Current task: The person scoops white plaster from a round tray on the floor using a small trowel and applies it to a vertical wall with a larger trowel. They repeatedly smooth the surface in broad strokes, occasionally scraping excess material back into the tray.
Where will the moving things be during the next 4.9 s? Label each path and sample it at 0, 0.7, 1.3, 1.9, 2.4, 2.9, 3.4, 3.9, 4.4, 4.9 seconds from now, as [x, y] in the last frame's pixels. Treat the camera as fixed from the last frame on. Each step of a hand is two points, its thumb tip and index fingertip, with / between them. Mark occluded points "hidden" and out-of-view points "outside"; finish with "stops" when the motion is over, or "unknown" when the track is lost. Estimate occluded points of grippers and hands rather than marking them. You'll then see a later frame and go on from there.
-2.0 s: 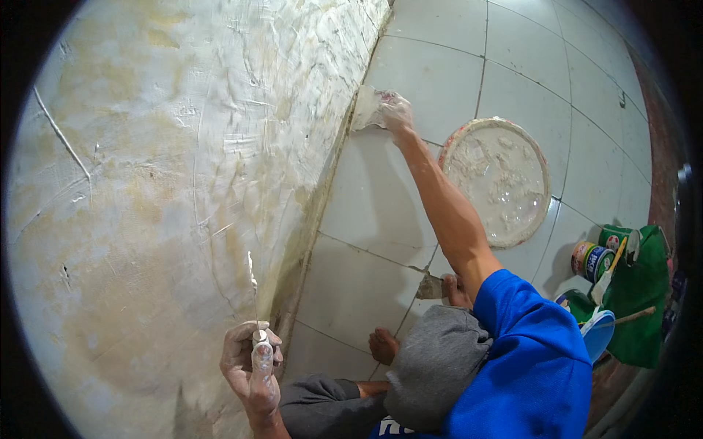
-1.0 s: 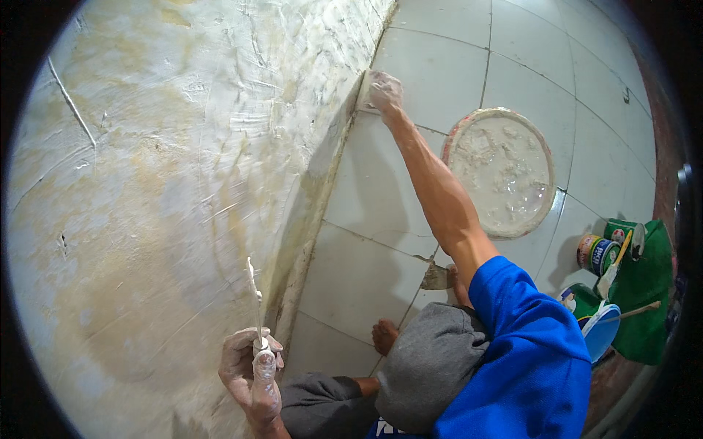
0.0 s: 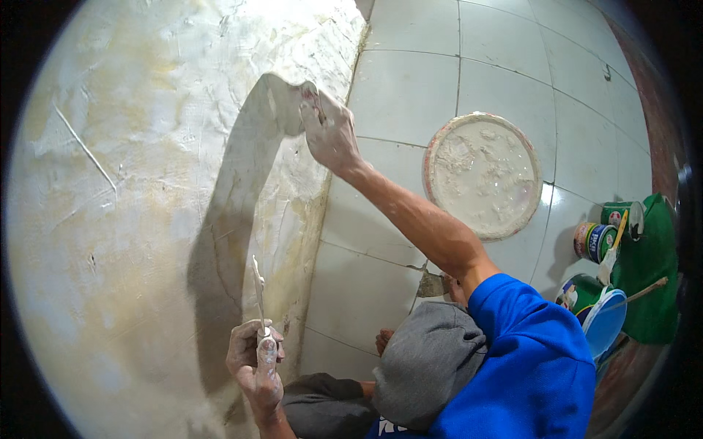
wide red plaster-covered scraper: [294, 106] [350, 73] [299, 92] [295, 78] [354, 87] [292, 166] [332, 76] [275, 124] [306, 110] [338, 76]
metal putty knife with handle: [261, 305] [268, 295] [282, 293] [272, 308] [260, 313] [264, 307] [265, 324] [271, 312] [265, 321] [262, 322]
left hand: [268, 337]/[264, 325] [270, 327]/[265, 317] [284, 329]/[274, 314] [277, 339]/[267, 326] [266, 343]/[260, 330] [268, 339]/[261, 324] [268, 356]/[260, 340] [273, 347]/[264, 331] [269, 353]/[262, 339] [268, 352]/[261, 338]
right hand: [306, 103]/[306, 100] [354, 65]/[354, 59] [319, 94]/[313, 79] [303, 81]/[300, 69] [368, 84]/[363, 72] [308, 188]/[298, 165] [335, 67]/[334, 62] [307, 123]/[294, 107] [320, 104]/[316, 93] [343, 89]/[340, 74]

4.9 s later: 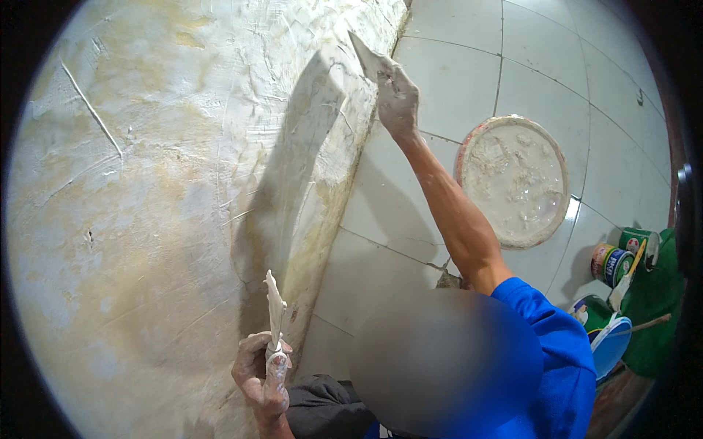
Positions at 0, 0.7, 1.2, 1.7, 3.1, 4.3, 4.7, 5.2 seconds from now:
wide red plaster-covered scraper: [371, 61] [381, 91] [343, 122] [296, 125] [295, 225] [371, 125] [241, 230] [275, 145]
metal putty knife with handle: [275, 320] [281, 328] [278, 318] [281, 317] [273, 325] [265, 332] [258, 330] [235, 340]
left hand: [279, 354]/[272, 337] [281, 364]/[275, 345] [280, 356]/[270, 338] [283, 353]/[272, 336] [277, 361]/[267, 344] [272, 366]/[262, 348] [270, 366]/[260, 347] [254, 376]/[245, 358]
right hand: [376, 76]/[374, 60] [385, 84]/[382, 74] [357, 136]/[350, 117] [310, 151]/[301, 127] [324, 242]/[310, 222] [380, 128]/[373, 114] [274, 243]/[244, 231] [296, 168]/[277, 159]

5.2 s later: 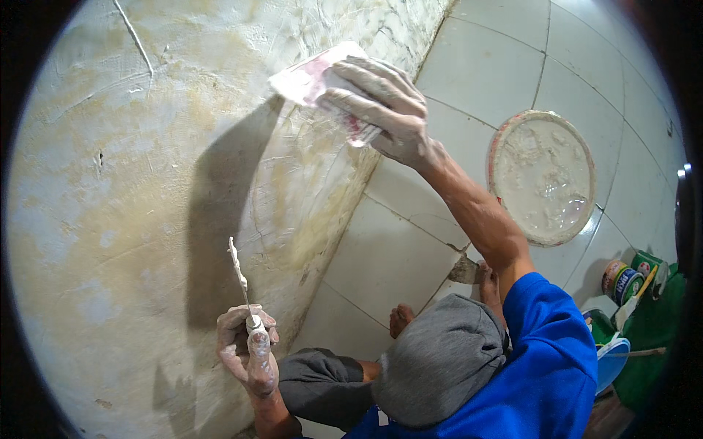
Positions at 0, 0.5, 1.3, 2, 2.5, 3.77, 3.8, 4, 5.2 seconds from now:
wide red plaster-covered scraper: [326, 86] [356, 139] [330, 61] [396, 157] [301, 211] [412, 151] [411, 149] [404, 146] [392, 204]
metal putty knife with handle: [244, 289] [250, 298] [258, 292] [253, 290] [264, 286] [325, 259] [330, 258] [349, 237] [360, 184]
left hand: [258, 332]/[250, 311] [262, 336]/[252, 314] [263, 334]/[256, 315] [262, 335]/[255, 311] [269, 334]/[261, 310] [312, 299]/[300, 283] [320, 297]/[308, 281] [339, 281]/[327, 261] [355, 231]/[342, 220]
right hand: [344, 114]/[328, 98] [373, 156]/[362, 142] [353, 100]/[328, 74] [400, 160]/[397, 148] [332, 223]/[318, 195] [435, 165]/[424, 143] [434, 165]/[423, 142] [427, 176]/[424, 146] [415, 230]/[401, 210]

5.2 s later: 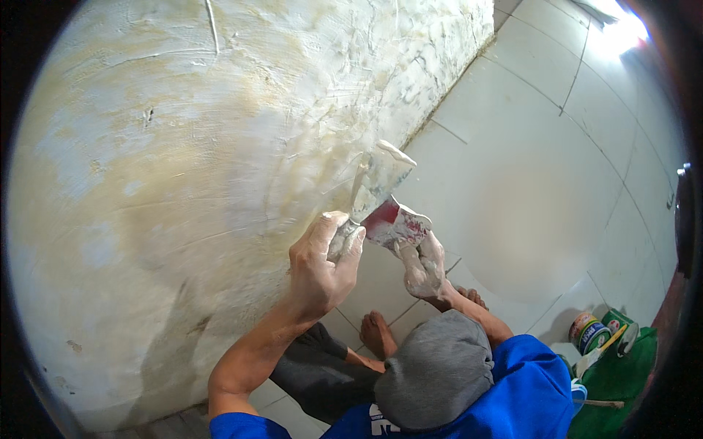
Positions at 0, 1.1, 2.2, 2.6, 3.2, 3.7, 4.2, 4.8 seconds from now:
wide red plaster-covered scraper: [390, 217] [411, 183] [330, 160] [405, 133] [346, 101] [398, 105] [440, 118] [401, 107]
metal putty knife with handle: [368, 195] [356, 212] [238, 200] [221, 208] [208, 228] [202, 236] [209, 230] [235, 220]
left hand: [355, 233]/[346, 222] [322, 232]/[328, 205] [273, 247]/[261, 218] [262, 250]/[248, 222] [248, 274]/[240, 243] [246, 280]/[233, 250] [248, 274]/[239, 245] [272, 268]/[263, 240]
right hand: [405, 244]/[397, 224] [450, 187]/[429, 156] [344, 185]/[343, 156] [419, 150]/[413, 132] [344, 143]/[347, 109] [396, 130]/[397, 109] [450, 125]/[443, 111] [418, 127]/[413, 102]

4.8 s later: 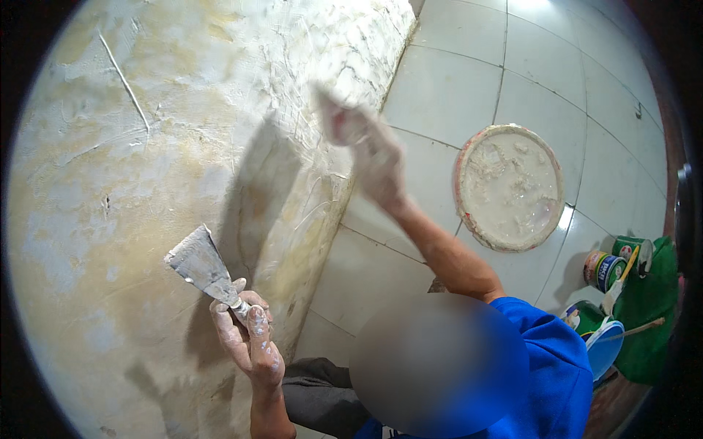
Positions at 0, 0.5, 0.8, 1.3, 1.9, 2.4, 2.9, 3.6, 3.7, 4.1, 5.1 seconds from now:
wide red plaster-covered scraper: [337, 117] [374, 89] [289, 49] outside [385, 25] [344, 6] [386, 22] [406, 37] [413, 41] [406, 43] [385, 7]
metal putty knife with handle: [208, 273] [208, 275] [215, 270] [202, 283] [207, 280] [219, 280] [224, 271] [227, 268] [227, 267] [235, 279] [239, 292]
left hand: [255, 311]/[241, 285] [253, 314]/[235, 286] [255, 312]/[238, 282] [246, 322]/[227, 295] [247, 318]/[230, 291] [256, 320]/[239, 295] [264, 309]/[246, 284] [261, 307]/[249, 282] [259, 307]/[248, 281] [261, 313]/[247, 290] [263, 327]/[250, 301]
right hand: [360, 131]/[347, 108] [382, 72]/[378, 75] [321, 56]/[317, 36] [377, 0]/outside [401, 11]/[388, 18] [352, 11]/[347, 9] [393, 33]/[391, 24] [412, 40]/[407, 31] [418, 38]/[413, 30] [410, 37]/[407, 32] outside/[390, 3]

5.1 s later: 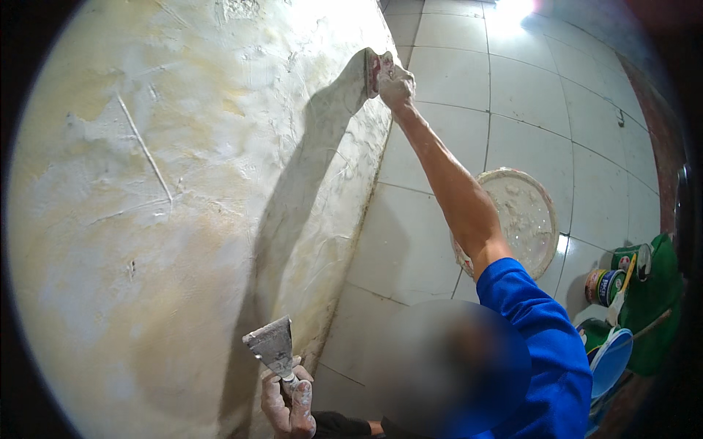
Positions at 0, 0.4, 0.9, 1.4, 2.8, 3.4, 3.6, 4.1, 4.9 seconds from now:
wide red plaster-covered scraper: [377, 72] [321, 124] [407, 151] [398, 116] [260, 220] [245, 287] [235, 168] [296, 196] [293, 288]
metal putty knife with handle: [277, 354] [280, 350] [279, 353] [289, 361] [296, 350] [284, 359] [278, 366] [273, 368] [262, 364]
left hand: [301, 382]/[286, 361] [306, 381]/[293, 357] [306, 381]/[293, 360] [311, 387]/[297, 367] [312, 383]/[302, 360] [304, 390]/[290, 365] [297, 392]/[283, 368] [303, 390]/[284, 366] [300, 389]/[278, 363]
right hand: [382, 62]/[380, 67] [342, 153]/[328, 131] [410, 148]/[408, 139] [399, 113]/[399, 104] [284, 253]/[267, 225] [274, 300]/[245, 300] [273, 197]/[236, 186] [326, 227]/[299, 214] [320, 293]/[306, 280]

